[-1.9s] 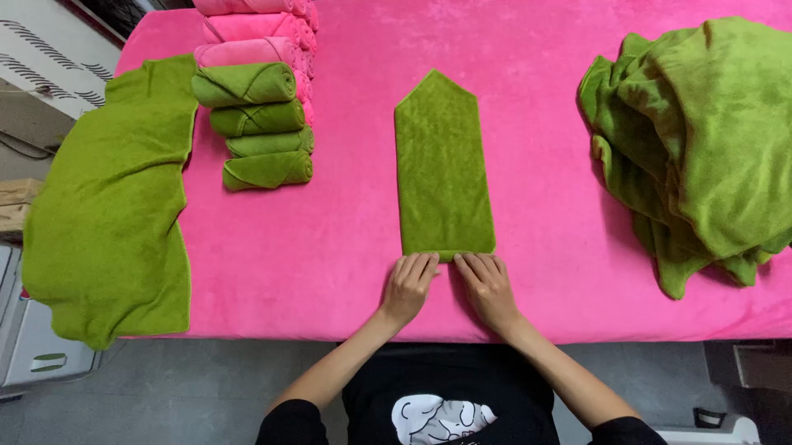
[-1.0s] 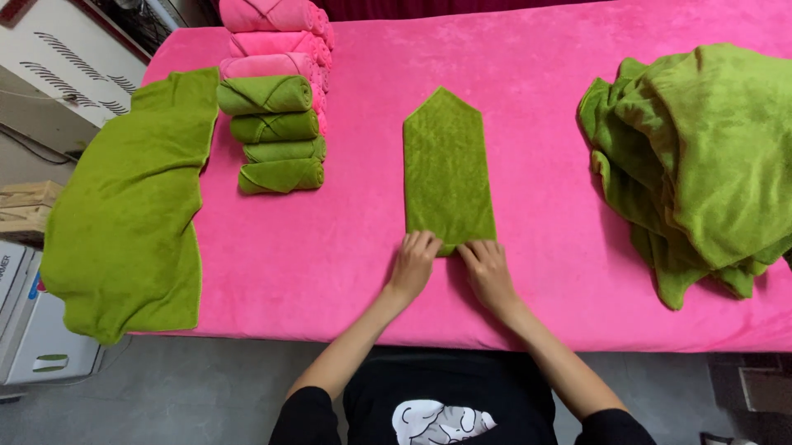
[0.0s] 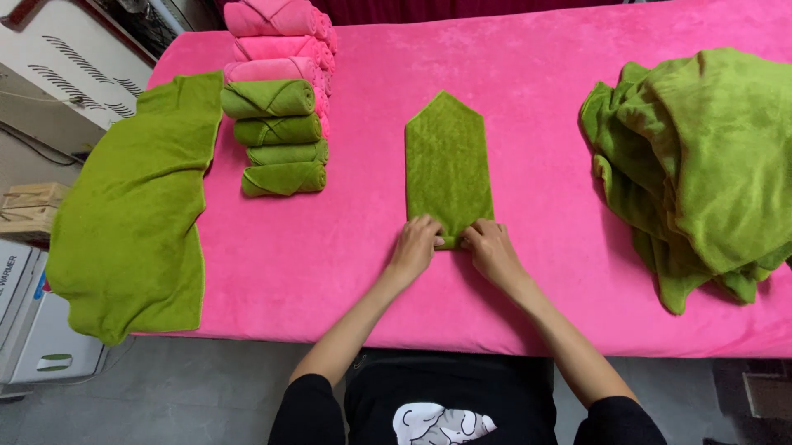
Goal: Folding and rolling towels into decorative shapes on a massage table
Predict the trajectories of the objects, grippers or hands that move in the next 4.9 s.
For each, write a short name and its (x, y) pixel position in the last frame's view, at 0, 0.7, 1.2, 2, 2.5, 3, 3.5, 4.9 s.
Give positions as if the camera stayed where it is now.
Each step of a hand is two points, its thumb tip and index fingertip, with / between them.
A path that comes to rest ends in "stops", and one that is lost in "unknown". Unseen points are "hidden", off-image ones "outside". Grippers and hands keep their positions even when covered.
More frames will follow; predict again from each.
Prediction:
green towel: (448, 176) (447, 171) (445, 170) (445, 169) (443, 165) (442, 164) (442, 163) (442, 156)
left hand: (441, 241)/(439, 237) (445, 245)/(444, 233) (438, 233)/(439, 234) (430, 233)/(441, 225) (443, 229)/(440, 220) (440, 222)/(440, 214) (447, 225)/(440, 212) (439, 201)/(439, 200)
right hand: (473, 239)/(465, 240) (474, 244)/(460, 235) (462, 227)/(460, 227) (468, 228)/(462, 220) (466, 217)/(459, 215) (471, 224)/(454, 210) (468, 222)/(456, 213) (457, 199)/(455, 196)

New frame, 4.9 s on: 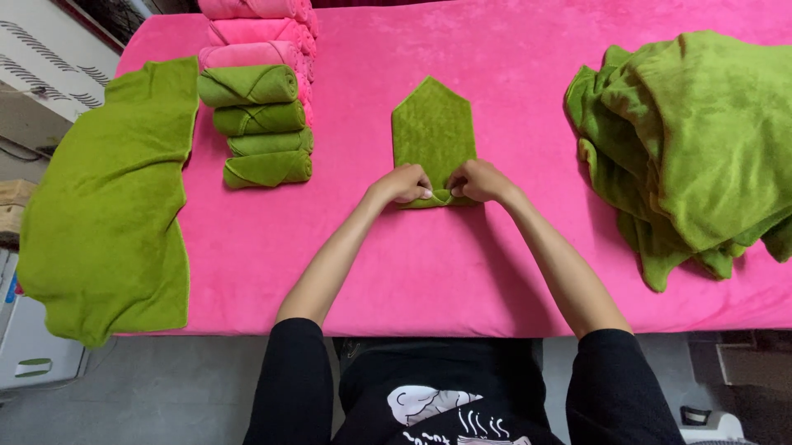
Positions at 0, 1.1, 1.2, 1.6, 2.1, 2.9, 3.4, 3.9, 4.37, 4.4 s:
left hand: (431, 195)/(431, 194) (434, 197)/(435, 196) (434, 198)/(435, 196) (435, 199)/(435, 197) (435, 197)/(435, 192) (433, 190)/(434, 184) (429, 183)/(433, 174) (424, 195)/(428, 175) (420, 179)/(427, 171) (422, 176)/(428, 170)
right hand: (450, 193)/(447, 189) (476, 195)/(484, 180) (477, 196)/(480, 182) (480, 192)/(477, 189) (468, 204)/(459, 189) (469, 190)/(465, 183) (460, 183)/(458, 179) (455, 194)/(452, 176) (459, 176)/(456, 171) (458, 175)/(455, 171)

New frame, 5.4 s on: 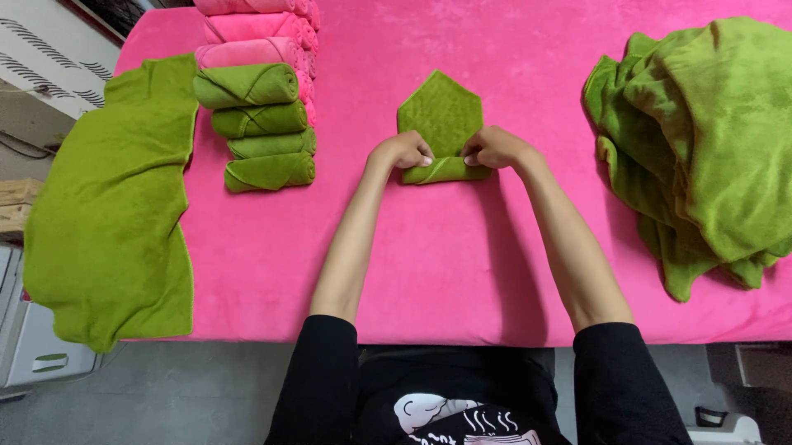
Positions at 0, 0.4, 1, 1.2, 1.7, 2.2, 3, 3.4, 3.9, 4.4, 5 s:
left hand: (431, 166)/(433, 162) (432, 156)/(433, 156) (436, 178)/(434, 159) (433, 170)/(431, 156) (431, 149)/(433, 152) (431, 143)/(434, 138) (434, 169)/(426, 140) (431, 149)/(428, 135) (430, 131)/(431, 132) (424, 139)/(417, 126) (418, 149)/(411, 125)
right hand: (466, 163)/(462, 158) (467, 157)/(456, 152) (458, 169)/(452, 158) (453, 165)/(452, 156) (457, 156)/(453, 147) (455, 149)/(453, 143) (450, 154)/(447, 140) (453, 144)/(449, 132) (448, 132)/(443, 123) (434, 148)/(441, 122) (435, 137)/(440, 121)

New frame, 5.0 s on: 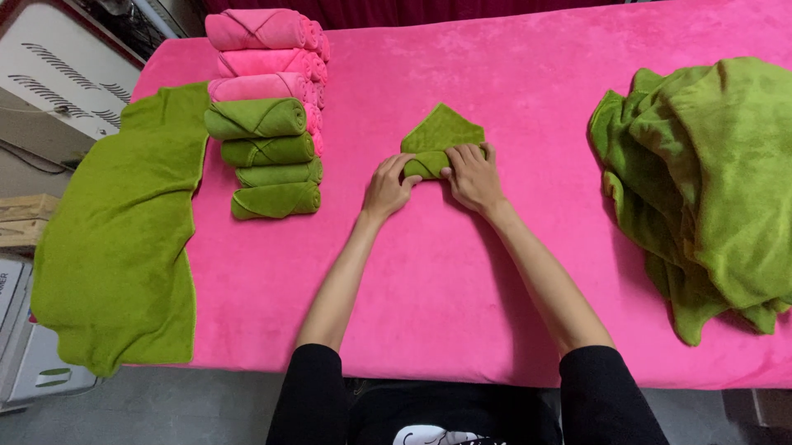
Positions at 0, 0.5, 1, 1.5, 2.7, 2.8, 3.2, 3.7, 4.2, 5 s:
green towel: (443, 150) (442, 147) (445, 147) (444, 147) (441, 139) (442, 138) (443, 135) (442, 136) (442, 135) (447, 123)
left hand: (422, 177)/(416, 154) (418, 163)/(412, 150) (422, 168)/(413, 152) (423, 169)/(413, 150) (415, 140)/(404, 144) (414, 138)/(404, 143) (413, 149)/(408, 127) (414, 147)/(406, 130) (410, 142)/(402, 126) (402, 139)/(393, 126)
right hand: (440, 167)/(445, 151) (439, 155)/(446, 148) (487, 149)/(490, 129) (487, 151)/(480, 136) (427, 147)/(436, 138) (427, 143)/(438, 138) (426, 133)/(441, 138) (426, 148)/(434, 123) (422, 146)/(435, 124) (428, 108)/(441, 116)

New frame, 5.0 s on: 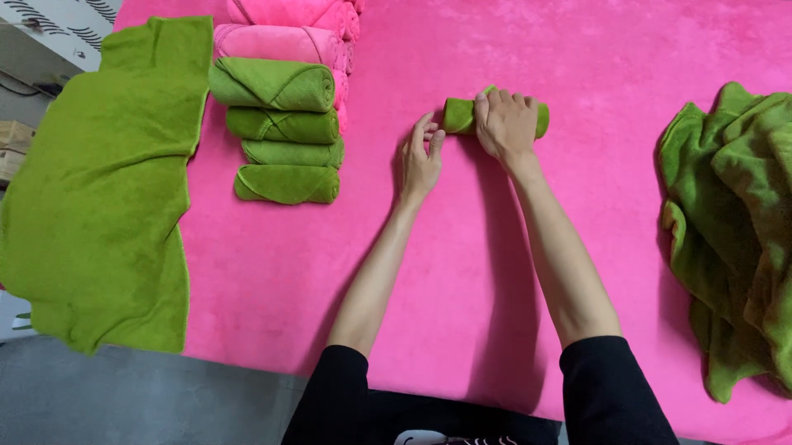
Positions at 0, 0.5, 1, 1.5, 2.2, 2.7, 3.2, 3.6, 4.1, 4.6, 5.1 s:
green towel: (495, 116) (497, 113) (499, 108) (499, 102) (500, 96) (500, 95) (501, 93) (502, 90) (504, 98) (513, 146) (507, 222)
left hand: (442, 130)/(433, 112) (445, 130)/(435, 114) (447, 131)/(436, 113) (450, 131)/(437, 111) (453, 134)/(440, 116) (454, 135)/(442, 117) (456, 137)/(445, 119) (459, 137)/(447, 121) (461, 137)/(447, 117) (486, 163)/(525, 126) (497, 241)/(519, 197)
right hand: (478, 96)/(489, 106) (486, 89)/(492, 99) (488, 78)/(493, 88) (484, 68)/(491, 75) (483, 58)/(490, 77) (484, 55)/(491, 79) (487, 50)/(494, 78) (488, 45)/(499, 79) (488, 56)/(496, 80) (494, 181)/(495, 160) (550, 254)/(581, 231)

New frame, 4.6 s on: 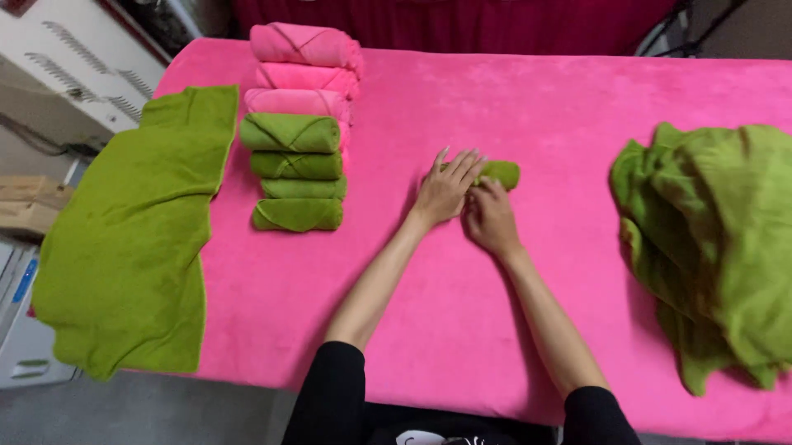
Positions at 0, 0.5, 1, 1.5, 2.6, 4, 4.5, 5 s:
green towel: (480, 174) (481, 236) (468, 264) (466, 267) (458, 264) (462, 258) stops
left hand: (461, 191)/(488, 158) (473, 253)/(488, 214) (465, 264)/(473, 249) (452, 254)/(460, 251) (454, 266)/(459, 264) (457, 249)/(458, 249) stops
right hand: (468, 203)/(466, 185) (516, 257)/(537, 235) (478, 267)/(481, 246) (458, 284)/(460, 268) (461, 273)/(468, 258) (462, 261)/(468, 253) stops

